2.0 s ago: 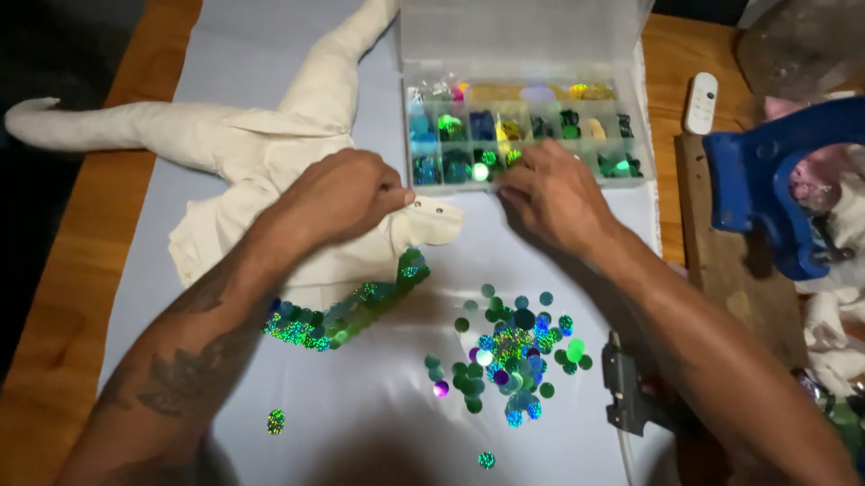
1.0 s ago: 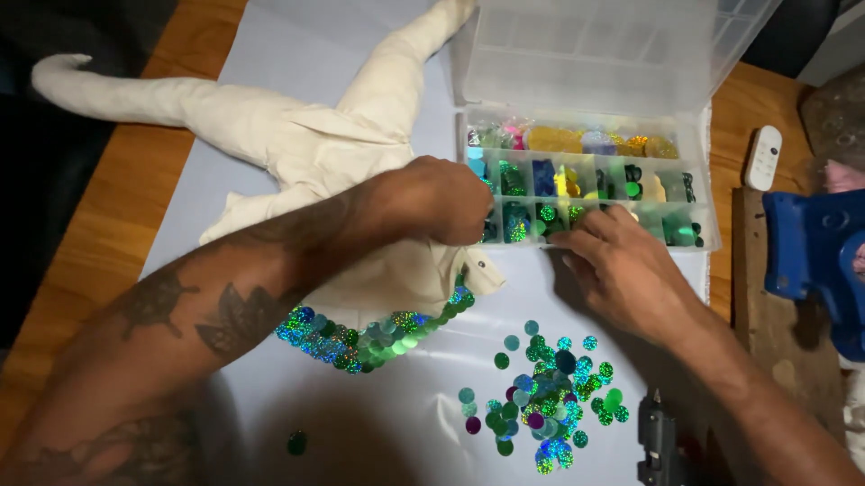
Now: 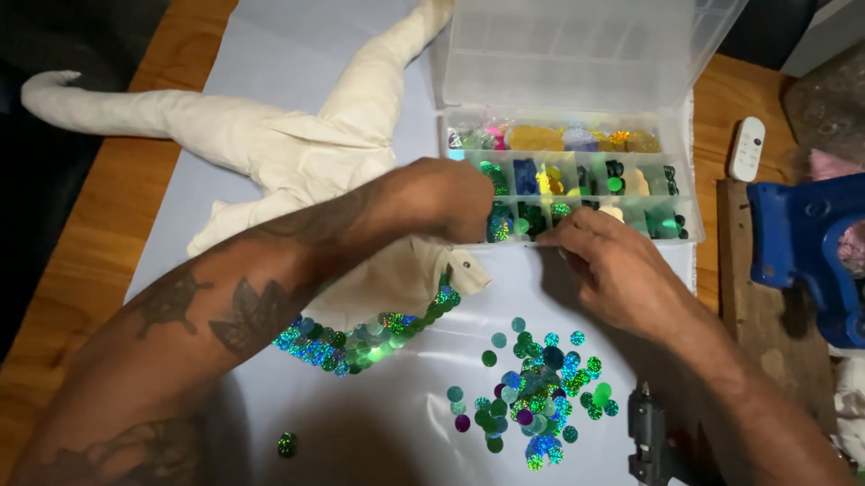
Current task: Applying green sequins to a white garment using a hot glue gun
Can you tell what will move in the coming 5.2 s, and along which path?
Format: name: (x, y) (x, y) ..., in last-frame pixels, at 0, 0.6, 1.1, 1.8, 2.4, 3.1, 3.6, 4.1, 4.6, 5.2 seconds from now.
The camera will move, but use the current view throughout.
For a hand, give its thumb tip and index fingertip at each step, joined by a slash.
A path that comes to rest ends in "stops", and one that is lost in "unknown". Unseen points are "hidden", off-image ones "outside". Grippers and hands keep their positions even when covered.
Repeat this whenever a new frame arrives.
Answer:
pile of green and blue sequins: (535, 392) (535, 392) (535, 392) (535, 392) (535, 392) (535, 392) (535, 392) (532, 385) (538, 419) (524, 395)
left hand: (469, 234)/(466, 224) (445, 227)/(440, 231) (465, 225)/(458, 231) (480, 242)/(466, 233) (463, 236)/(465, 225) (526, 325)/(505, 318) (538, 355)/(542, 351) (519, 412)/(527, 350) (523, 418)/(540, 386) (515, 412)/(518, 382)
right hand: (568, 262)/(540, 251) (575, 265)/(538, 247) (572, 263)/(532, 251) (562, 264)/(536, 250) (465, 261)/(453, 243) (539, 349)/(539, 345) (595, 392)/(571, 363) (535, 425)/(538, 353) (592, 418)/(581, 379) (532, 415)/(533, 383)

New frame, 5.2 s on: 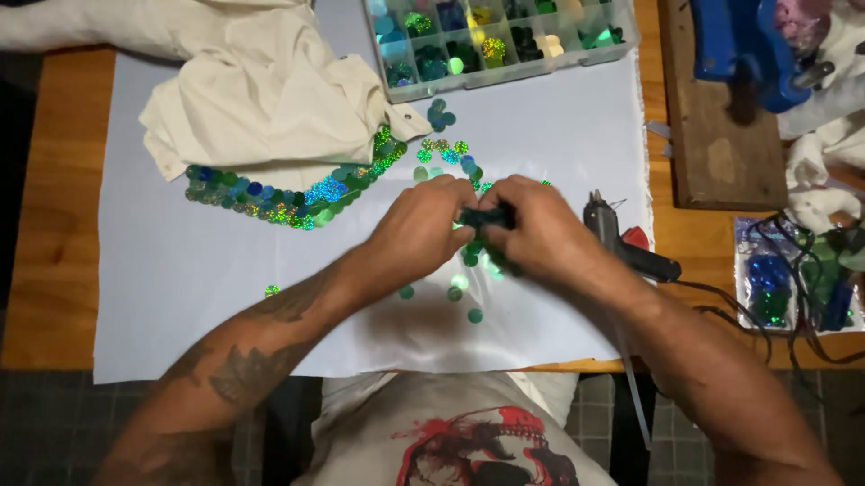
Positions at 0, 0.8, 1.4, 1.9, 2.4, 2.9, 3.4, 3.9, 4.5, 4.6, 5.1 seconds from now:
pile of green and blue sequins: (480, 220) (469, 239) (478, 235) (476, 242) (478, 219) (483, 223) (476, 212) (478, 212) (478, 212) (478, 212) (470, 204)
left hand: (471, 233)/(470, 207) (424, 184)/(423, 151) (465, 241)/(458, 207) (450, 237)/(464, 181) (464, 225)/(464, 195) (479, 198)/(483, 186) (470, 160)/(478, 156) (373, 17)/(382, 16) (434, 320)/(426, 208) (442, 327)/(426, 224) (447, 219)/(450, 160)
right hand: (486, 231)/(484, 205) (504, 203)/(461, 185) (483, 254)/(480, 211) (540, 211)/(534, 172) (479, 216)/(475, 199) (505, 189)/(502, 180) (504, 171)/(503, 158) (520, 120)/(517, 124) (483, 305)/(524, 222) (470, 305)/(524, 226) (509, 206)/(523, 166)

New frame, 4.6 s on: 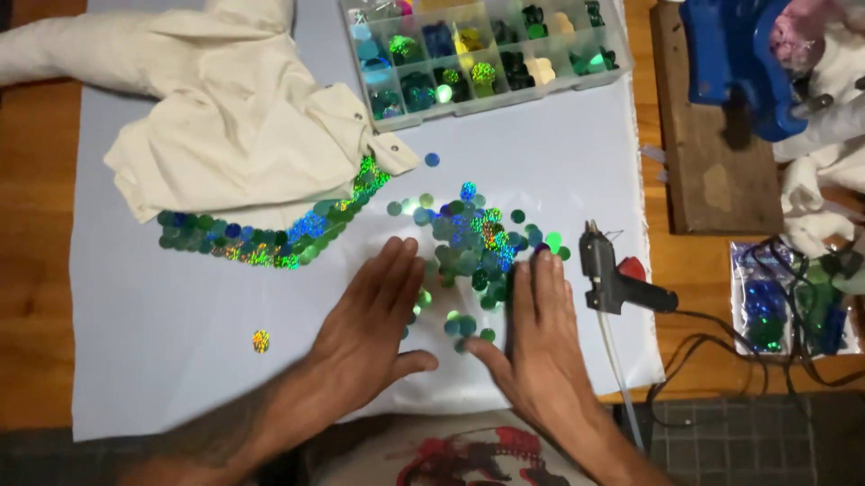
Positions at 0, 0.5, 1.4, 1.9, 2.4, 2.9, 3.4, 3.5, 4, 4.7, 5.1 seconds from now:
left hand: (438, 365)/(419, 262) (441, 259)/(443, 197) (448, 95)/(440, 77) (449, 91)/(431, 90) (459, 81)/(462, 75) (500, 227)/(499, 226) (475, 245)/(495, 222) (463, 234)/(479, 211) (375, 89)/(386, 78) (383, 113)/(358, 110) (384, 108)/(364, 106)
right hand: (466, 344)/(521, 263) (505, 244)/(519, 202) (535, 323)/(521, 293) (543, 321)/(525, 296) (541, 318)/(526, 292) (544, 309)/(530, 284) (533, 302)/(530, 276) (529, 308)/(534, 271) (522, 291)/(508, 264) stops

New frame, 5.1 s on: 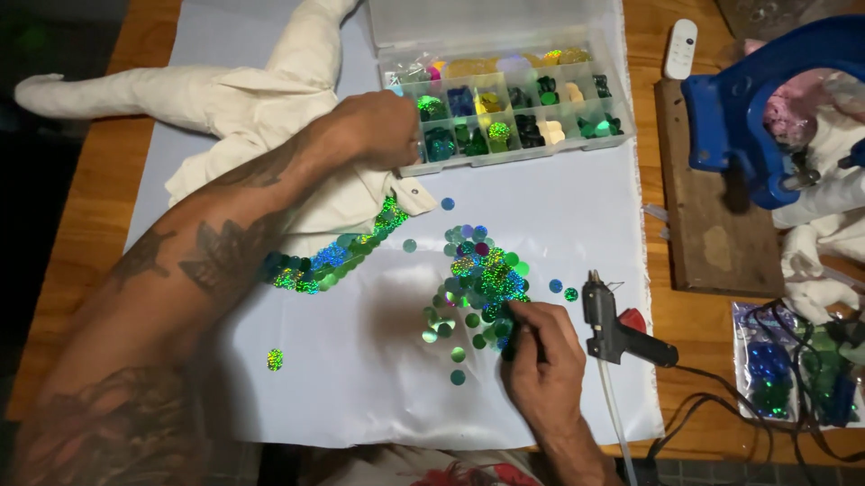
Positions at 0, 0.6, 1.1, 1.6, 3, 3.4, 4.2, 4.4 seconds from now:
left hand: (410, 153)/(392, 151) (452, 211)/(436, 221) (464, 280)/(467, 289) (464, 302)/(460, 292) (459, 281)/(439, 279) (458, 279)/(439, 278) stops
right hand: (532, 329)/(512, 306) (530, 327)/(513, 302) (525, 336)/(523, 297) (571, 119)/(573, 114) (543, 113)/(544, 127) (537, 138)/(535, 122) (518, 102)/(523, 101) (529, 92)/(520, 96)

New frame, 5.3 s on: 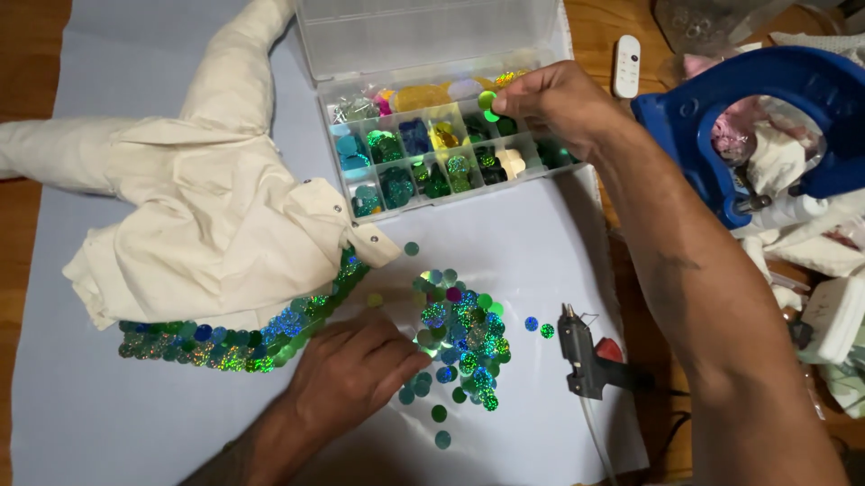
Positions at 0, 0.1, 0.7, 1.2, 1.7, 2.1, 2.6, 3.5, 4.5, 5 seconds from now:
pinch of green sequins: (489, 104) (488, 150) (465, 321) (463, 373) hidden hidden hidden hidden hidden hidden
pinch of beige sequins: hidden hidden hidden hidden hidden hidden hidden (507, 163) (527, 145) (525, 152)
left hand: (427, 353)/(409, 358) (420, 348)/(407, 343) (413, 340)/(409, 332) (420, 347)/(415, 334) (415, 345)/(412, 342) (419, 344)/(417, 339) (428, 351)/(425, 338) (428, 347)/(425, 336) (425, 359)/(423, 348) (430, 363)/(428, 354)
right hand: (496, 109)/(499, 110) (491, 149)/(490, 149) (470, 331)/(469, 337) (480, 342)/(469, 341) (572, 137)/(568, 127) (516, 122)/(506, 109) (563, 146)/(552, 144) (515, 173)/(515, 154) (525, 155)/(531, 160) (532, 151)/(534, 150)

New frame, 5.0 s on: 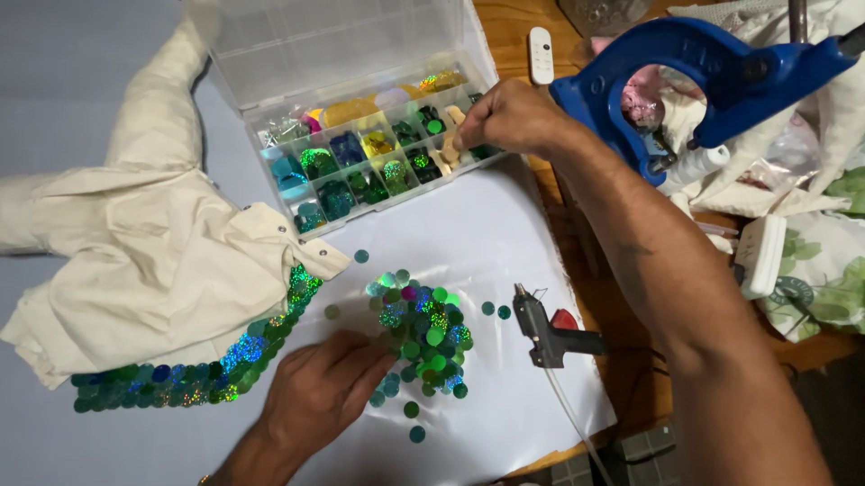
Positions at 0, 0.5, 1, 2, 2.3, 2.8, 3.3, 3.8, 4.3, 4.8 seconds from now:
pinch of beige sequins: (453, 146) (427, 267) (412, 336) stops
left hand: (388, 360)/(385, 351) (372, 354)/(365, 353) (381, 350)/(375, 353) (388, 357)/(385, 346) (390, 353)/(388, 343) (387, 350)/(384, 341) (385, 349)/(383, 337) (389, 348)/(386, 340) (385, 348)/(384, 340) (379, 344)/(377, 336)
right hand: (455, 144)/(457, 143) (439, 266)/(435, 267) (434, 315)/(428, 318) (507, 146)/(488, 134) (506, 128)/(488, 127) (487, 103)/(470, 99) (488, 102)/(479, 101) (484, 93)/(494, 89) (485, 96)/(496, 89) (475, 107)/(488, 98)

